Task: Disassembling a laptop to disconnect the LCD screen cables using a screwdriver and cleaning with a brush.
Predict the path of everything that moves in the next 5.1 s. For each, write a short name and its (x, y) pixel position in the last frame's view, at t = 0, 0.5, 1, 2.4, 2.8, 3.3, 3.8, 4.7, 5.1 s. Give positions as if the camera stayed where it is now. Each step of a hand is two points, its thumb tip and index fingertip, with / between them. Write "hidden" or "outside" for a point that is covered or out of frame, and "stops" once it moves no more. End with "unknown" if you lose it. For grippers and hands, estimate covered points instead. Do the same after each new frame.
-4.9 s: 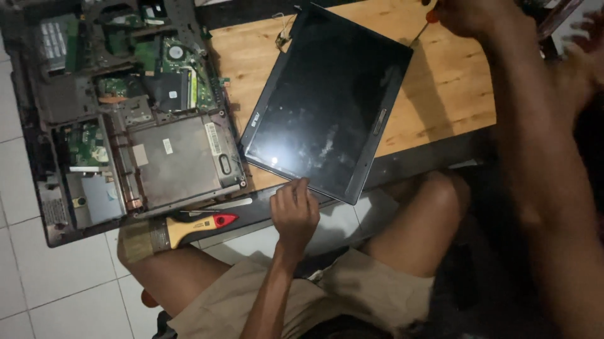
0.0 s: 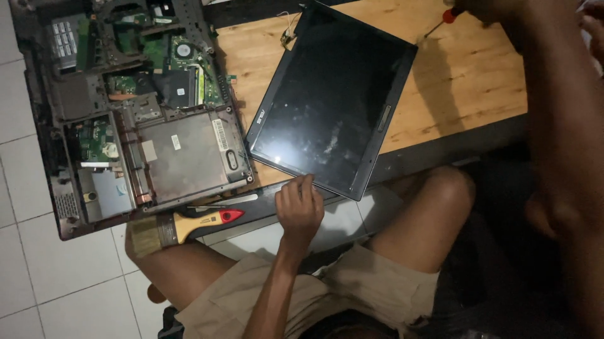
orange and black screwdriver: (449, 16) (447, 17) (445, 17) (453, 19) (453, 23) (452, 29) (451, 23) (372, 180) (361, 194)
left hand: (311, 186)/(312, 176) (310, 184)/(311, 176) (310, 185)/(312, 176) (310, 185)/(312, 176) (310, 185)/(311, 176) (310, 186)/(312, 177) (311, 186)/(312, 176) (317, 197)/(323, 190) (308, 206)/(311, 207)

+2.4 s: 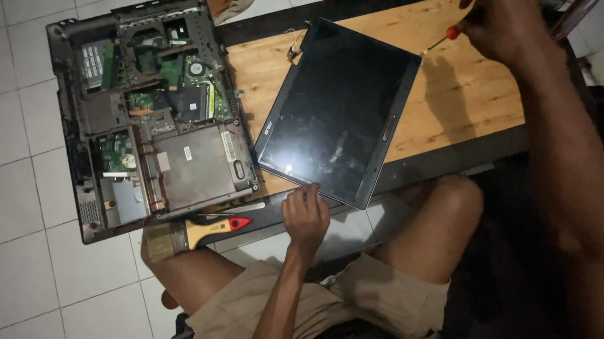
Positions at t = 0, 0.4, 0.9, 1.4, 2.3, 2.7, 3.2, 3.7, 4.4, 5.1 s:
orange and black screwdriver: (454, 32) (454, 36) (453, 42) (452, 36) (376, 189) (365, 203) (397, 181) (431, 163) (422, 236) (387, 244)
left hand: (316, 195)/(317, 186) (316, 195)/(317, 186) (315, 195)/(317, 187) (317, 195)/(317, 186) (322, 206)/(328, 199) (313, 215)/(316, 216) (257, 204)/(260, 198) (247, 189)/(253, 177) (295, 205)/(300, 196) (281, 136)/(271, 116)
right hand: (458, 33)/(459, 13) (459, 36)/(459, 18) (452, 30)/(468, 22) (465, 32)/(459, 19) (390, 187)/(390, 173) (379, 197)/(380, 186) (416, 181)/(418, 172) (449, 165)/(456, 160) (412, 192)/(416, 192) (368, 197)/(368, 200)

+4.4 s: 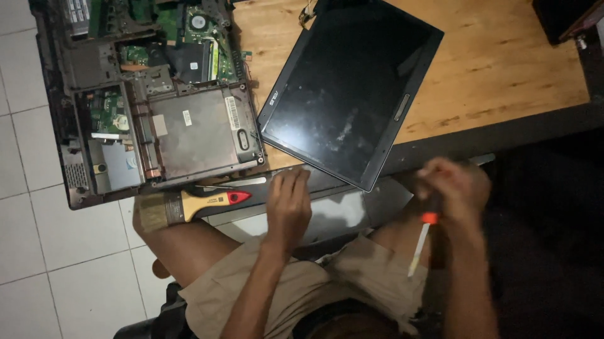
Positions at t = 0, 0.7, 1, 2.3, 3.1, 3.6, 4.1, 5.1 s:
black ASUS laptop LCD screen: (351, 87) (354, 85) (366, 85) (383, 105) (379, 91) (377, 91) (382, 92) (382, 92)
orange and black screwdriver: (429, 219) (393, 226) (414, 224) (507, 89) (466, 32) (432, 136) (198, 99) (161, 93)
left hand: (301, 181)/(306, 171) (289, 106)/(279, 84) (302, 99)/(289, 93) (388, 180)/(377, 174) (428, 173)/(416, 160) (416, 165)/(418, 152) (191, 154)/(198, 141) (152, 133)/(139, 123)
right hand: (423, 175)/(427, 175) (376, 177)/(374, 180) (402, 173)/(404, 174) (482, 99)/(478, 91) (450, 38)/(449, 29) (441, 56)/(433, 72) (477, 208)/(471, 211) (468, 288)/(501, 273)

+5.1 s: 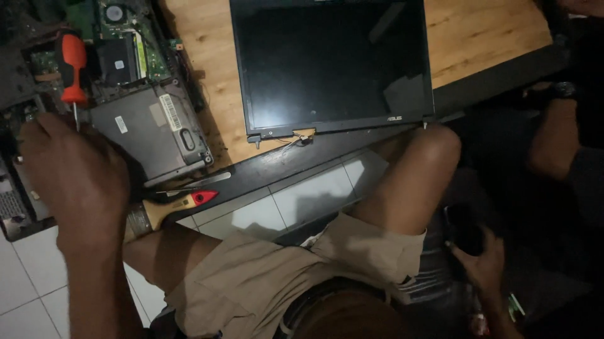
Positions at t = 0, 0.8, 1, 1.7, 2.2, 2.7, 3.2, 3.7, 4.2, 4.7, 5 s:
black ASUS laptop LCD screen: (333, 58) (333, 58) (333, 58) (332, 68) stops
orange and black screwdriver: (75, 96) (150, 111) stops
black smartphone: (463, 231) (456, 212) (454, 211) (448, 212) (449, 211) (448, 208) stops
left hand: (85, 141)/(66, 131) (295, 168)/(298, 158) (316, 130)/(315, 114) (328, 131)/(327, 111) (322, 131)/(326, 114) (329, 131)/(327, 111) (329, 131)/(327, 111) (324, 130)/(328, 109) (324, 129)/(326, 110) (317, 125)/(315, 113) (314, 127)/(314, 115)
right hand: (451, 246)/(482, 226) (435, 215)/(473, 223) (437, 216)/(473, 221) (455, 210)/(463, 215) (448, 222)/(463, 217) (442, 229)/(465, 218) (461, 220)/(464, 216) (454, 214)/(460, 218) (475, 197)/(479, 191) (338, 130)/(336, 110) (329, 128)/(338, 109)

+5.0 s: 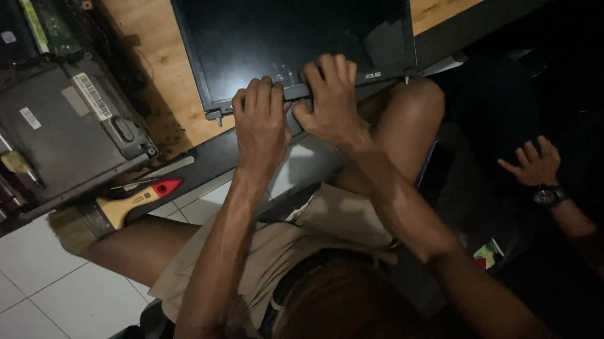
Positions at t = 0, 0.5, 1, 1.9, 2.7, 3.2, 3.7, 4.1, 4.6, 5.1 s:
black ASUS laptop LCD screen: (296, 33) (295, 35) (294, 33) (294, 33) (293, 38) (296, 43) (295, 52) (296, 53) (297, 50) (298, 41)
left hand: (282, 100)/(280, 87) (280, 101)/(287, 83) (281, 110)/(289, 85) (287, 98)/(289, 90) (300, 103)/(289, 80) stops
right hand: (300, 101)/(307, 78) (300, 72)/(305, 75) (295, 63)/(305, 78) (305, 89)/(307, 79) (443, 163)/(460, 144) (444, 173)/(451, 156) (335, 176)/(329, 162) (305, 98)/(300, 78) (438, 166)/(468, 150) (422, 197)/(455, 187)

